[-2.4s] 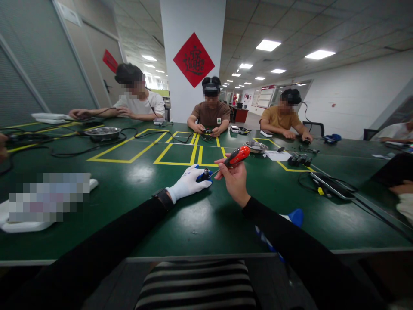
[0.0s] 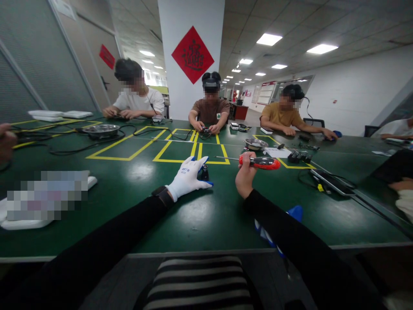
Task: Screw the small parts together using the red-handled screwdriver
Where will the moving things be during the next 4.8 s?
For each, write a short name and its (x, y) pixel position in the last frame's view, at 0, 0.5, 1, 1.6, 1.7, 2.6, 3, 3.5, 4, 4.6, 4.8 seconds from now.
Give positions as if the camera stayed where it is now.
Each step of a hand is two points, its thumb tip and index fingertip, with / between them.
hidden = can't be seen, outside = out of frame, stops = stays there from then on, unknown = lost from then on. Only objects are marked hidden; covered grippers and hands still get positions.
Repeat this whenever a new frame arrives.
red and black screwdriver: (254, 161) (245, 162) (234, 165) (229, 166) (228, 166) (229, 166) (236, 163) (249, 165) (243, 166) stops
left hand: (211, 185)/(207, 158) (210, 181)/(207, 160) (209, 180)/(208, 160) (194, 166)/(187, 158) (196, 168)/(188, 159) (196, 169)/(188, 160) (193, 157)/(193, 154) (209, 183)/(207, 161) (209, 182)/(209, 167) (210, 182)/(209, 170) (210, 181)/(209, 171)
right hand: (246, 153)/(243, 160) (236, 155)/(235, 158) (224, 160)/(229, 160) (222, 162)/(220, 167) (220, 163)/(219, 168) (221, 161)/(220, 167) (230, 157)/(229, 160) (243, 159)/(241, 164) (235, 162)/(235, 166) stops

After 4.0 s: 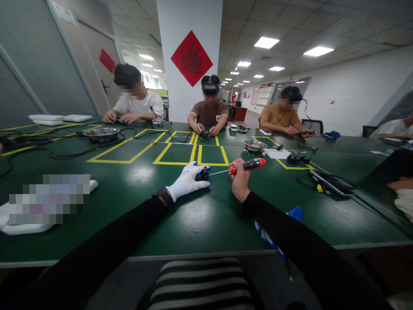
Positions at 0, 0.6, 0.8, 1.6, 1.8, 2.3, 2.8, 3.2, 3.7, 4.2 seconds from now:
red and black screwdriver: (243, 167) (242, 167) (242, 167) (242, 166) (242, 167) (242, 164) (241, 166) (242, 168) (240, 172) (238, 175)
right hand: (235, 163)/(234, 167) (233, 163)/(233, 168) (233, 164)/(233, 168) (233, 163)/(233, 167) (232, 162)/(232, 166) (235, 161)/(233, 164) (233, 161)/(231, 166) (231, 163)/(229, 168) (227, 166)/(226, 172) (223, 170)/(224, 176)

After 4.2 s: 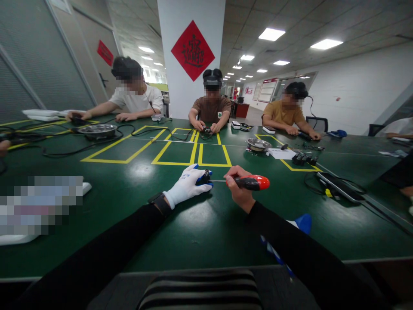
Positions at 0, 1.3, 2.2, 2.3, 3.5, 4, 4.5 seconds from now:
red and black screwdriver: (243, 182) (244, 179) (249, 175) (249, 172) hidden hidden (287, 214)
right hand: (227, 176)/(227, 183) (230, 172)/(229, 178) (239, 167)/(235, 175) (245, 165)/(239, 176) unknown

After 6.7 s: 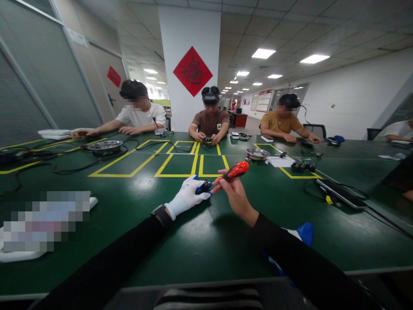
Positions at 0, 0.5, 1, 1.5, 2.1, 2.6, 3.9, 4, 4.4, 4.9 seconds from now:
right hand: (222, 180)/(220, 173) (222, 180)/(220, 173) (218, 181)/(221, 179) (223, 177)/(223, 169) (224, 177)/(224, 167) (224, 177)/(228, 166) (227, 176)/(232, 162) (226, 176)/(231, 164) (225, 176)/(231, 168) (226, 174)/(231, 170)

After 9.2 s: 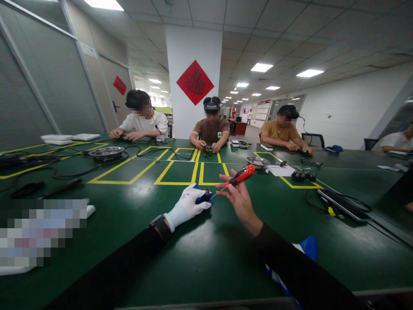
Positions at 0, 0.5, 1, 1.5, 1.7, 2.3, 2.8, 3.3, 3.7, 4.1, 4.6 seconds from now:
red and black screwdriver: (236, 179) (237, 181) (237, 180) (236, 180) (237, 181) (234, 183) (234, 183) (240, 183) (246, 180) (241, 181) (234, 183)
left hand: (211, 203)/(210, 199) (211, 203)/(209, 200) (211, 204)/(211, 199) (211, 204)/(210, 199) (211, 204)/(210, 199) (210, 208)/(209, 201) (211, 207)/(210, 200) (211, 204)/(211, 200) (208, 207)/(210, 186) (208, 207)/(209, 185) (190, 183)/(181, 168)
right hand: (230, 185)/(231, 173) (231, 184)/(231, 177) (229, 183)/(231, 179) (230, 182)/(231, 179) (233, 183)/(233, 176) (227, 188)/(230, 173) (227, 188)/(229, 174) (235, 185)/(238, 173) (244, 178)/(246, 175) unknown

